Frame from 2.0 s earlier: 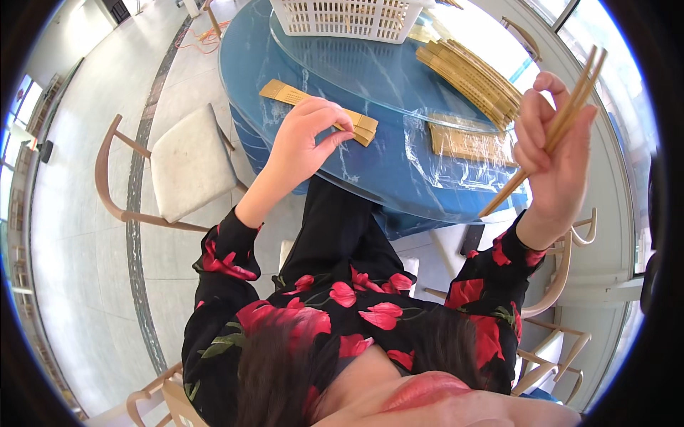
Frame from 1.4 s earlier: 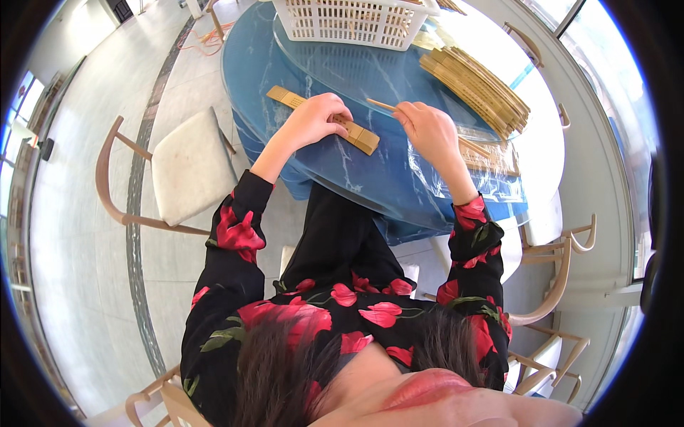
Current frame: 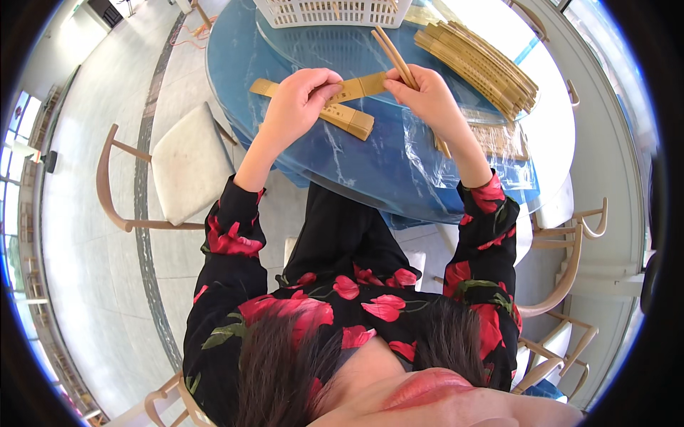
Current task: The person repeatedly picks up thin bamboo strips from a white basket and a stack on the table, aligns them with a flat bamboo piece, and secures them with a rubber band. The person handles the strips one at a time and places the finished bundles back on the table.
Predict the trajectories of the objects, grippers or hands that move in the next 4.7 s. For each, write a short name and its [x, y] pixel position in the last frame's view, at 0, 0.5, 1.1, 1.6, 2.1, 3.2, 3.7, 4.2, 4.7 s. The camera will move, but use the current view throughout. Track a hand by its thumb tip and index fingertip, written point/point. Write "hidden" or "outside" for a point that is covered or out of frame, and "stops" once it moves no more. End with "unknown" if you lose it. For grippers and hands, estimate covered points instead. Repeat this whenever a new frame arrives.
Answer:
pair of bamboo chopsticks: [416, 90] [417, 82] [406, 74] [407, 84] [399, 81] [445, 98] [436, 115] [395, 95] [380, 56]
printed brown paper chopstick sleeve: [321, 94] [314, 80] [313, 84] [318, 82] [316, 85] [310, 93] [317, 98] [285, 90] [272, 22]
left hand: [334, 89]/[336, 84] [330, 85]/[335, 80] [351, 95]/[335, 74] [351, 96]/[356, 66] [352, 92]/[355, 70] [359, 96]/[362, 78] [373, 104]/[374, 90] [325, 87]/[324, 85] [325, 32]/[340, 20]
right hand: [383, 80]/[385, 85] [380, 70]/[372, 79] [369, 74]/[369, 79] [367, 78]/[360, 80] [360, 81]/[366, 84] [404, 94]/[398, 77] [387, 105]/[393, 88] [442, 112]/[449, 111] [424, 95]/[429, 95]

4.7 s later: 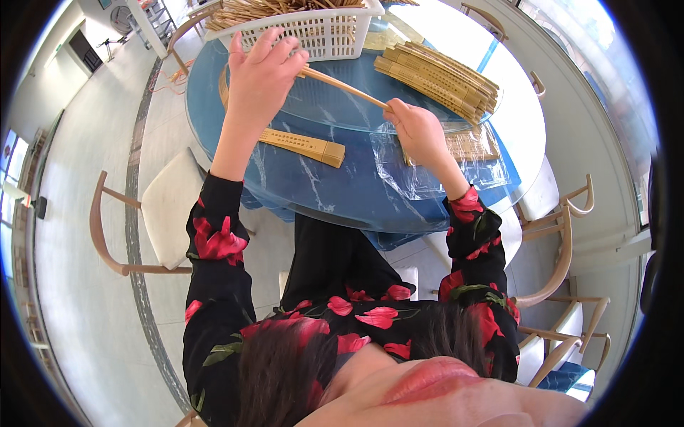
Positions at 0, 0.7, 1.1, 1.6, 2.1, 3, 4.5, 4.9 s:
pair of bamboo chopsticks: [342, 85] [312, 122] [318, 120] [320, 135] [341, 155] hidden hidden hidden
printed brown paper chopstick sleeve: [242, 66] [249, 89] [263, 86] [272, 91] [300, 109] [291, 119] [432, 69] [445, 74]
left hand: [289, 70]/[301, 57] [250, 88]/[269, 70] [275, 89]/[292, 75] [293, 102]/[304, 92] [317, 121]/[327, 116] [332, 143]/[342, 138] [363, 151]/[364, 147] [208, 25]/[213, 15]
right hand: [388, 115]/[392, 115] [365, 156]/[353, 130] [351, 145]/[343, 139] [348, 165]/[346, 177] [346, 167]/[353, 168] [352, 151]/[362, 147] [446, 85]/[445, 68] [402, 98]/[397, 83]

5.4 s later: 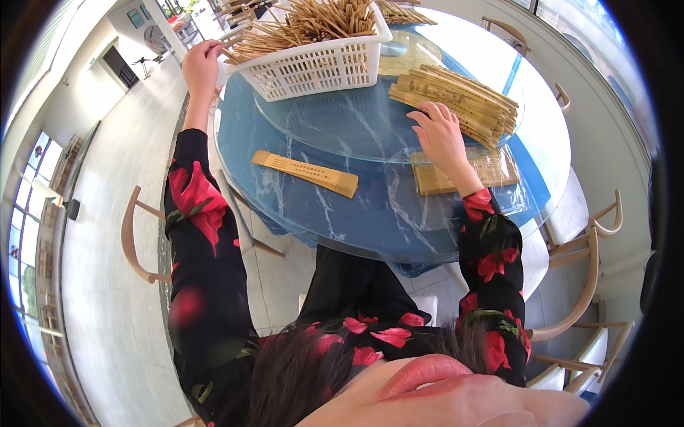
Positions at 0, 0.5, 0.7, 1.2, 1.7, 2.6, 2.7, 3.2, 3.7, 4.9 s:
pair of bamboo chopsticks: [254, 34] [195, 73] [277, 102] [336, 115] [377, 151] [385, 157] [387, 158] [406, 153] [405, 154] [403, 147]
printed brown paper chopstick sleeve: [306, 171] [306, 171] [306, 171] [306, 171] [306, 171] [306, 171] [306, 171] [308, 169] [313, 167] [345, 158]
left hand: [218, 46]/[219, 45] [131, 99]/[135, 95] [170, 111]/[179, 105] [244, 113]/[253, 112] [306, 141]/[324, 141] [319, 162]/[335, 153] [321, 163]/[335, 155] [338, 180]/[340, 167] [330, 164]/[332, 161] [377, 165]/[382, 147]
right hand: [417, 128]/[412, 115] [416, 129]/[410, 118] [411, 119]/[407, 108] [425, 111]/[426, 95] [378, 157]/[367, 138] [376, 161]/[353, 142] [377, 162]/[356, 146] [386, 153]/[387, 150] [384, 154]/[385, 151] [386, 159]/[391, 164]

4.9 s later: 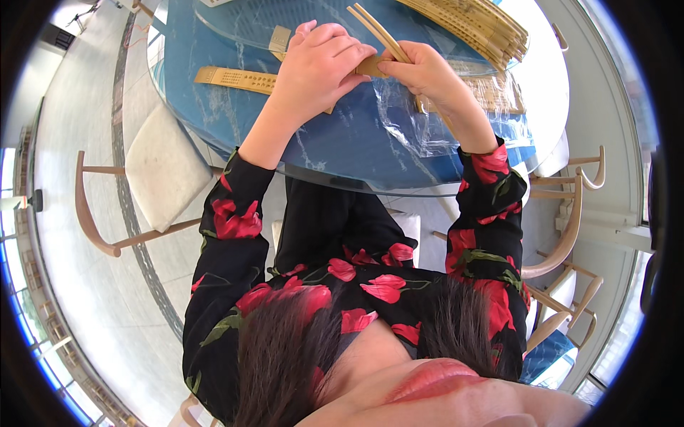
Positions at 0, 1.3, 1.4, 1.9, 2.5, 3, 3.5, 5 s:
pair of bamboo chopsticks: [398, 53] [439, 54] [436, 57] [439, 65] [436, 72] [428, 84] [393, 68] [333, 69]
printed brown paper chopstick sleeve: [318, 64] [298, 54] [298, 54] [300, 57] [297, 50] [312, 45] [313, 14] [257, 21]
left hand: [362, 73]/[372, 51] [346, 58]/[343, 39] [345, 58]/[343, 39] [350, 64]/[350, 47] [343, 46]/[350, 44] [363, 33]/[375, 23] [326, 33]/[342, 25] [282, 31]/[308, 23]
right hand: [375, 66]/[380, 72] [406, 48]/[397, 40] [402, 53]/[395, 42] [396, 63]/[393, 49] [385, 65]/[388, 53] [387, 63]/[372, 43] [381, 58]/[367, 44] [360, 92]/[358, 110]

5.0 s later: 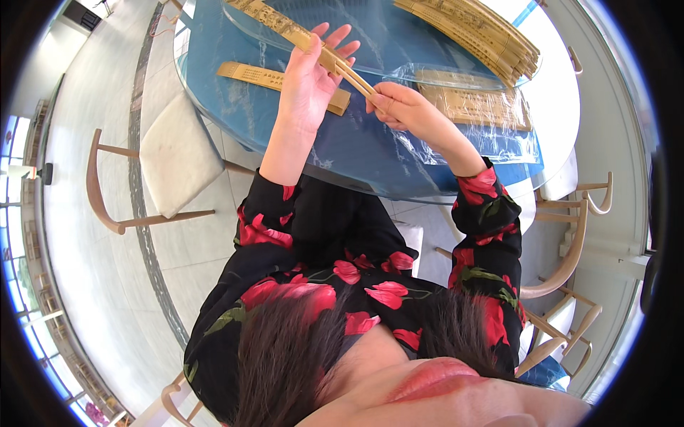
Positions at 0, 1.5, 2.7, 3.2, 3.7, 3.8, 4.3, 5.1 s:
pair of bamboo chopsticks: [347, 73] [344, 104] [367, 113] hidden hidden hidden hidden hidden
printed brown paper chopstick sleeve: [280, 22] [266, 59] [313, 58] [308, 48] [330, 32] [329, 37] [477, 15] [476, 20]
left hand: [302, 33]/[327, 28] [196, 34]/[218, 17] [282, 35]/[314, 41] [295, 40]/[325, 52] [370, 86]/[383, 83] [391, 102]/[398, 94] [416, 127]/[425, 136] outside
right hand: [371, 97]/[368, 114] [360, 120]/[369, 135] [363, 108]/[358, 108] [362, 107]/[363, 111] [368, 94]/[368, 64] [368, 93]/[363, 72] [489, 35]/[485, 11] [462, 34]/[456, 17]

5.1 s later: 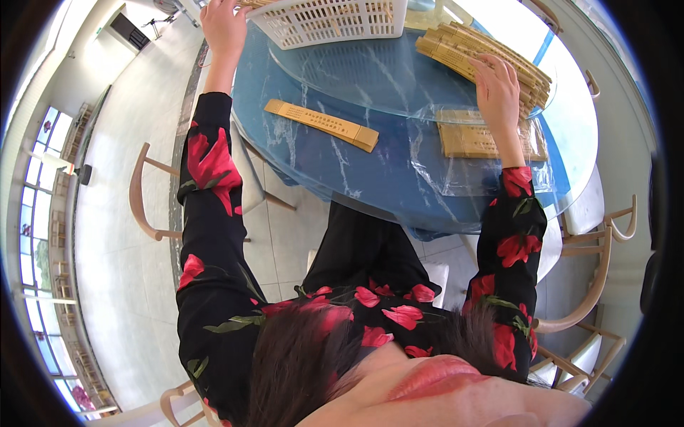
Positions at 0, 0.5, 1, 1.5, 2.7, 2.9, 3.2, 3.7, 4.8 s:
pair of bamboo chopsticks: hidden hidden [240, 37] [425, 116] [428, 103] [435, 110] [438, 111] [427, 110] [462, 111]
printed brown paper chopstick sleeve: [323, 122] [323, 122] [323, 122] [323, 122] [360, 113] [369, 118] [373, 118] [371, 120] [359, 112]
left hand: [245, 4]/outside outside [174, 79]/[171, 83] [353, 130]/[351, 119] [382, 106]/[386, 105] [390, 108]/[392, 107] [399, 122]/[403, 109] [404, 131]/[407, 114] [392, 119]/[382, 102]
right hand: [479, 74]/[473, 59] [474, 76]/[468, 64] [435, 85]/[429, 61] [413, 121]/[394, 102] [406, 109]/[405, 113] [411, 117]/[412, 119] [415, 120]/[415, 121] [412, 122]/[418, 122] [440, 116]/[434, 97]

